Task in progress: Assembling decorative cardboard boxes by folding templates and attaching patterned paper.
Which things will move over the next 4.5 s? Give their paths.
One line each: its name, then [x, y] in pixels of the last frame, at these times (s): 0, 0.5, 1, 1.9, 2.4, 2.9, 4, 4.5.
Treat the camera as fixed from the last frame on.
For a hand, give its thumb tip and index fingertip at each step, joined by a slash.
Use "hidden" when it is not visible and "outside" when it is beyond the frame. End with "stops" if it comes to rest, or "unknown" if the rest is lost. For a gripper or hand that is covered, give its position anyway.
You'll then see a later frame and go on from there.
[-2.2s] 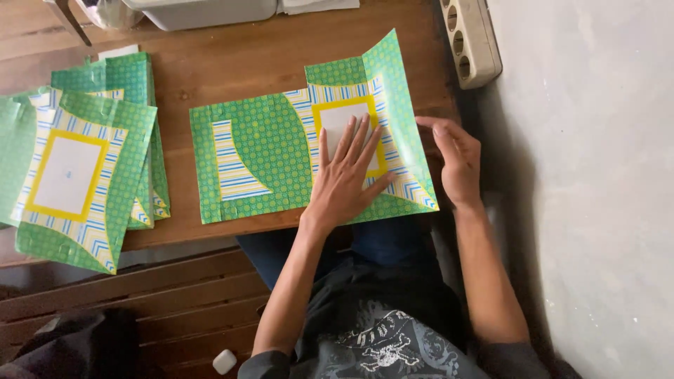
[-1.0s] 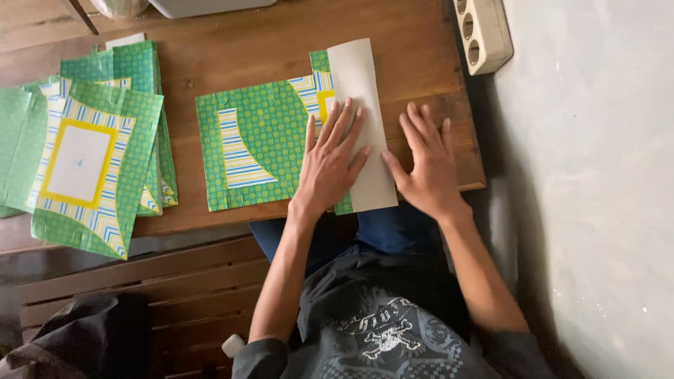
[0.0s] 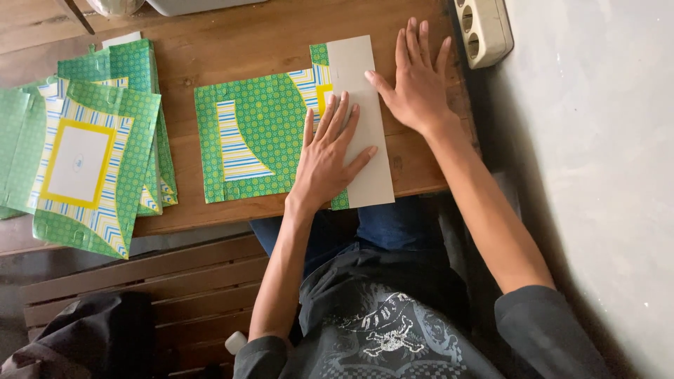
left hand: [374, 149]/[358, 105] [373, 146]/[359, 107] [374, 145]/[358, 107] [370, 146]/[356, 105] [373, 145]/[358, 109] [371, 145]/[356, 105] [308, 129]/[301, 103] [316, 125]/[312, 104]
right hand: [368, 73]/[401, 27] [378, 135]/[403, 97] [377, 128]/[402, 91] [380, 124]/[400, 82] [381, 156]/[401, 117] [375, 105]/[396, 64] [371, 151]/[335, 153] [384, 146]/[359, 149]

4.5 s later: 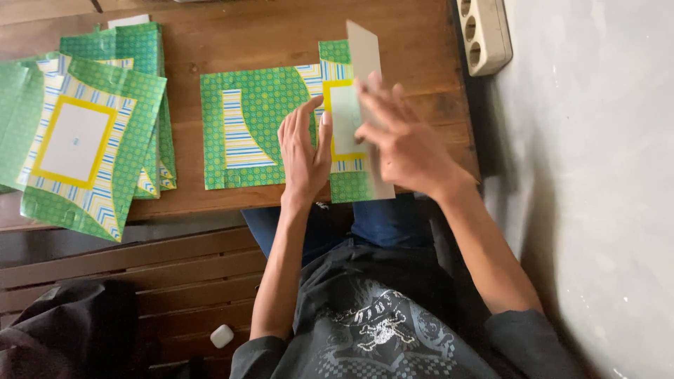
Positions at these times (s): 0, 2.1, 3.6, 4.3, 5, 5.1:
green patterned cardboard box template: [314, 123] [356, 77] [358, 94] [362, 96] stops
left hand: [325, 117]/[321, 97] [385, 2]/[375, 12] [407, 184]/[411, 149] [415, 206]/[408, 166] [370, 203]/[369, 147] [375, 200]/[383, 148]
right hand: [388, 142]/[364, 144] [386, 152]/[414, 131] [439, 182]/[439, 170] [427, 174]/[432, 166] [390, 194]/[386, 178] [389, 193]/[386, 179]

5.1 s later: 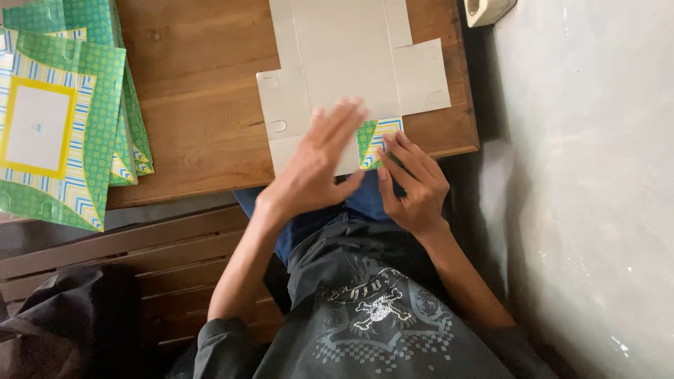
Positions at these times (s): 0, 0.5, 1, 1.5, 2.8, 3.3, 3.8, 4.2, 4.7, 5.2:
green patterned cardboard box template: [348, 58] [350, 58] [350, 58] [350, 56] [346, 56] [348, 56] [344, 58] [343, 54] [329, 55] [331, 58]
left hand: [365, 174]/[371, 117] [391, 162]/[395, 125] [390, 162]/[396, 125] [389, 161]/[395, 123] [390, 161]/[395, 125] [390, 162]/[393, 125] [373, 157]/[370, 128] [313, 183]/[262, 157] [306, 181]/[260, 156] [329, 183]/[290, 147]
right hand: [380, 166]/[376, 151] [413, 156]/[426, 129] [401, 143]/[448, 101] [397, 120]/[445, 79] [396, 114]/[432, 76] [403, 155]/[438, 116] [396, 126]/[411, 93] [376, 135]/[348, 101] [326, 140]/[318, 107] [314, 149]/[318, 107]

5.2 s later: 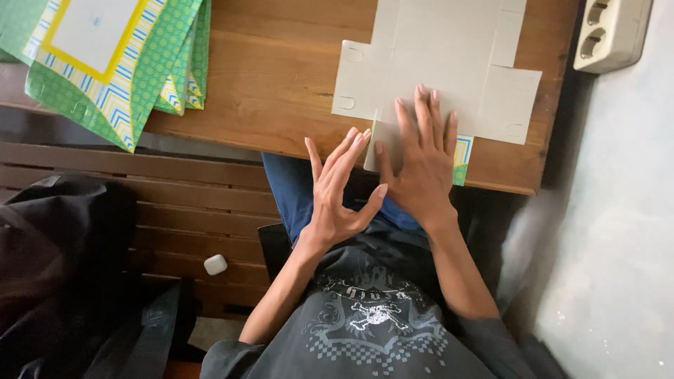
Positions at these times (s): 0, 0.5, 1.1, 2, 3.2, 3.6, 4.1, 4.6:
green patterned cardboard box template: [440, 56] [442, 53] [443, 54] [448, 55] [460, 52] [460, 52] [445, 55] [444, 53]
left hand: [388, 185]/[366, 136] [409, 193]/[409, 154] [409, 196]/[413, 163] [393, 174]/[392, 125] [411, 190]/[396, 130] [414, 191]/[395, 127] [403, 216]/[384, 152] [410, 187]/[390, 118]
right hand: [377, 142]/[399, 101] [446, 128]/[442, 88] [401, 144]/[391, 121] [396, 144]/[390, 127] [396, 141]/[392, 124] [395, 142]/[393, 124] [393, 144]/[388, 130] [391, 145]/[389, 129]

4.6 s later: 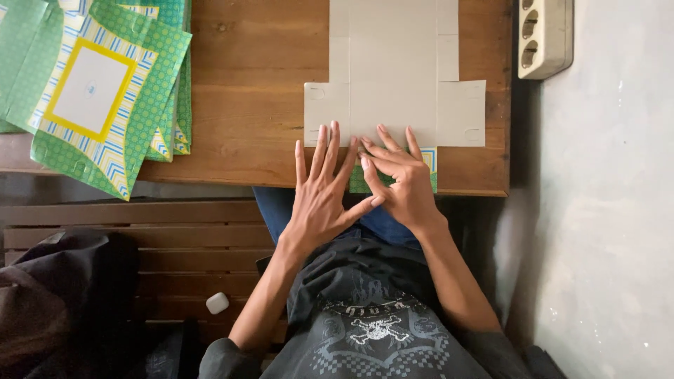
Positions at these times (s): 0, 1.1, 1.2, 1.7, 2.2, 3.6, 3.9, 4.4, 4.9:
green patterned cardboard box template: [394, 80] [403, 84] [403, 85] [405, 86] [402, 85] stops
left hand: [384, 201]/[358, 141] [367, 201]/[360, 176] [369, 202]/[363, 171] [357, 203]/[351, 114] [339, 175]/[319, 133] [438, 177]/[432, 134] [448, 187]/[443, 136] [445, 183]/[441, 133] [431, 177]/[439, 141]
right hand: [361, 165]/[358, 151] [426, 182]/[407, 142] [417, 193]/[407, 150] [432, 197]/[439, 136] [467, 158]/[489, 162] [453, 135]/[487, 127] [471, 131]/[484, 122] [451, 156]/[480, 112] [409, 159]/[434, 112]

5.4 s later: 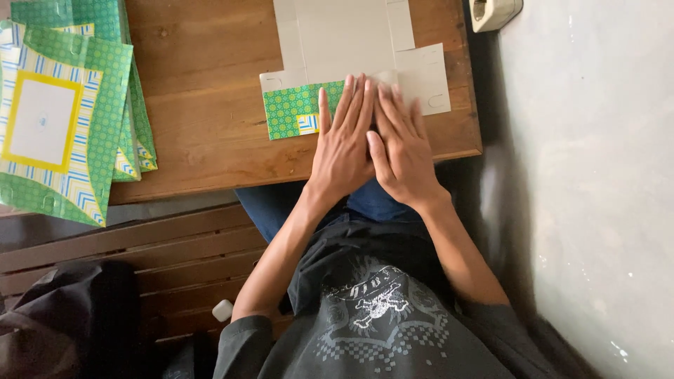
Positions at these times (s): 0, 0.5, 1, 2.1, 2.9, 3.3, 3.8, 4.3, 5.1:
green patterned cardboard box template: [351, 61] [351, 62] [351, 61] [350, 61] [351, 59] [346, 54] [344, 53] [346, 50] [336, 51]
left hand: [381, 135]/[373, 86] [379, 149]/[371, 86] [412, 152]/[371, 85] [399, 156]/[371, 87] [388, 155]/[371, 90] [329, 136]/[295, 85] [322, 138]/[281, 83] [328, 139]/[292, 90] [304, 126]/[278, 88]
right hand: [370, 134]/[372, 95] [381, 142]/[392, 106] [379, 103]/[389, 66] [376, 106]/[386, 73] [380, 132]/[390, 99] [364, 103]/[381, 67] [322, 120]/[325, 85] [327, 124]/[325, 92] [325, 132]/[318, 107]

